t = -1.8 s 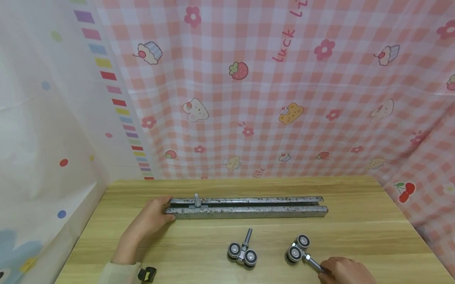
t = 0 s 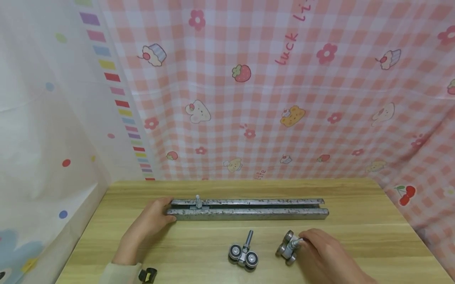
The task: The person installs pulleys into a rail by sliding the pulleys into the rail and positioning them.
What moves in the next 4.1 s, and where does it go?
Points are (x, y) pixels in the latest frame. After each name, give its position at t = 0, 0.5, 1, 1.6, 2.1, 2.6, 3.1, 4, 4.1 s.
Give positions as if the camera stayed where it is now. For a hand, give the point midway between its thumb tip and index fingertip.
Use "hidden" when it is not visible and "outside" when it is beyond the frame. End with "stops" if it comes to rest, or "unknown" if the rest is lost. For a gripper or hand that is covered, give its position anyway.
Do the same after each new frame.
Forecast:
four-wheel metal pulley with bolt: (290, 248) (294, 247) (302, 245) (310, 241) (318, 237) (325, 233) (332, 228) (343, 220) (344, 219)
right hand: (293, 235) (294, 233) (304, 231) (311, 226) (321, 224) (327, 219) (335, 214) (345, 206) (345, 205)

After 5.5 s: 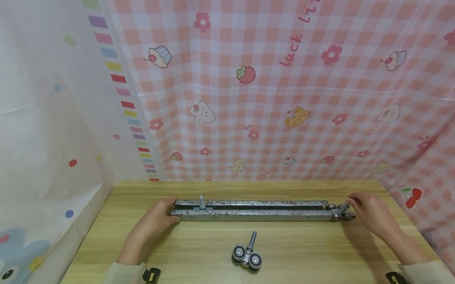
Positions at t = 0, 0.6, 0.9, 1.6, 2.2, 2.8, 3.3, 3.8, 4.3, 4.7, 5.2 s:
four-wheel metal pulley with bolt: (341, 211) (339, 209) (337, 209) (331, 208) (326, 207) (321, 207) (315, 207) (308, 207) (303, 207) (298, 207) (294, 206)
right hand: (340, 197) (337, 195) (335, 195) (327, 197) (323, 198) (317, 197) (312, 197) (305, 197) (299, 197) (295, 197) (290, 197)

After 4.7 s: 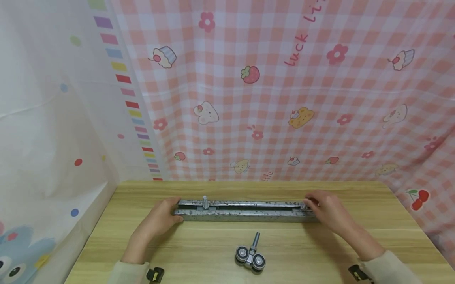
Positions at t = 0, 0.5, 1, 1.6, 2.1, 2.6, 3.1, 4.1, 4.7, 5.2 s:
four-wheel metal pulley with bolt: (302, 207) (298, 207) (294, 207) (289, 208) (285, 207) (280, 207) (276, 207) (269, 207) (266, 207) (263, 206)
right hand: (298, 198) (294, 198) (290, 198) (285, 198) (281, 198) (276, 198) (272, 198) (265, 198) (261, 198) (258, 198)

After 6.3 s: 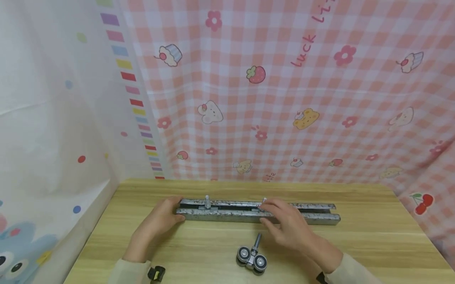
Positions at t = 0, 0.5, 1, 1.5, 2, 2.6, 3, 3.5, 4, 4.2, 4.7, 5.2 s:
four-wheel metal pulley with bolt: (252, 257) (252, 257) (252, 257) (252, 259) (250, 263) (246, 267) (244, 267) (253, 263) (261, 259) (264, 258) (274, 253) (285, 248)
right hand: (256, 210) (258, 236) (254, 240) (255, 239) (259, 245) (255, 251) (248, 257) (250, 254) (260, 250) (264, 248) (273, 242) (285, 238)

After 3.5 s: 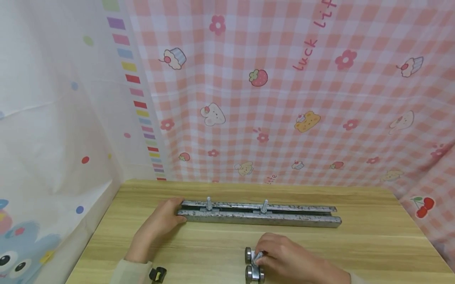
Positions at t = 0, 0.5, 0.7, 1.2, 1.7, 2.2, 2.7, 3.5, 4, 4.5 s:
four-wheel metal pulley with bolt: (255, 264) (262, 261) (266, 260) (275, 255) (286, 250) (294, 247) (308, 244) (323, 240) (331, 238) (340, 236)
right hand: (252, 256) (262, 252) (265, 249) (275, 244) (286, 240) (294, 237) (307, 233) (322, 228) (329, 226) (338, 224)

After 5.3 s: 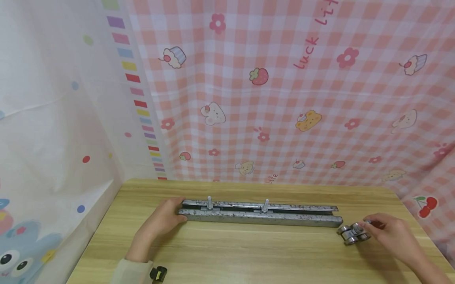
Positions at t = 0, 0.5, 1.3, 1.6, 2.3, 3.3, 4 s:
four-wheel metal pulley with bolt: (353, 233) (360, 230) (365, 225) (362, 223) (355, 221) (350, 220) (347, 218)
right hand: (354, 220) (360, 216) (365, 210) (361, 209) (352, 206) (348, 205) (343, 204)

